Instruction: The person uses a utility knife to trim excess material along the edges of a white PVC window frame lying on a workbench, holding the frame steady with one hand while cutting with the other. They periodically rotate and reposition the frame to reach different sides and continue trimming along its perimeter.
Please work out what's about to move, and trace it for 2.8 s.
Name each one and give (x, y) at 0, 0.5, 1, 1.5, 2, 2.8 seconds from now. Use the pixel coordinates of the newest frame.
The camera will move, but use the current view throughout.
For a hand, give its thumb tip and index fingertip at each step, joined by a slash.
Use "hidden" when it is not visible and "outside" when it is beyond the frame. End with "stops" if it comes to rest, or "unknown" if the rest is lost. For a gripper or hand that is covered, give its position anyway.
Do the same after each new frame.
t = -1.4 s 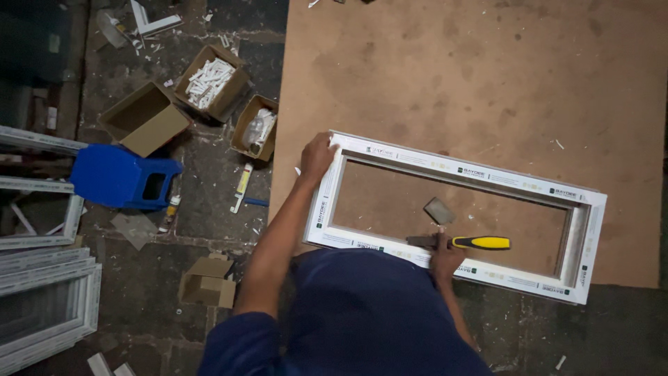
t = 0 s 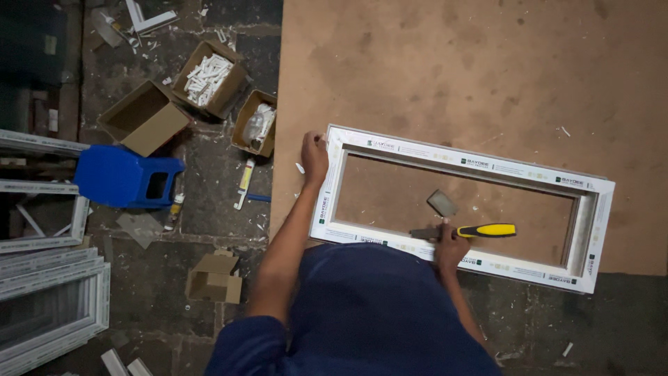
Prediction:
yellow-handled knife: (470, 231) (469, 232) (469, 231) (469, 231) (468, 231) (412, 176)
left hand: (325, 129)/(322, 129) (343, 136)/(340, 133) (343, 142)/(340, 142) (343, 148)/(338, 140) (340, 137)/(338, 138) (347, 171)/(341, 165)
right hand: (446, 215)/(437, 223) (444, 215)/(436, 224) (446, 215)/(437, 223) (445, 215)/(437, 224) (445, 215)/(436, 222) (390, 193)/(394, 186)

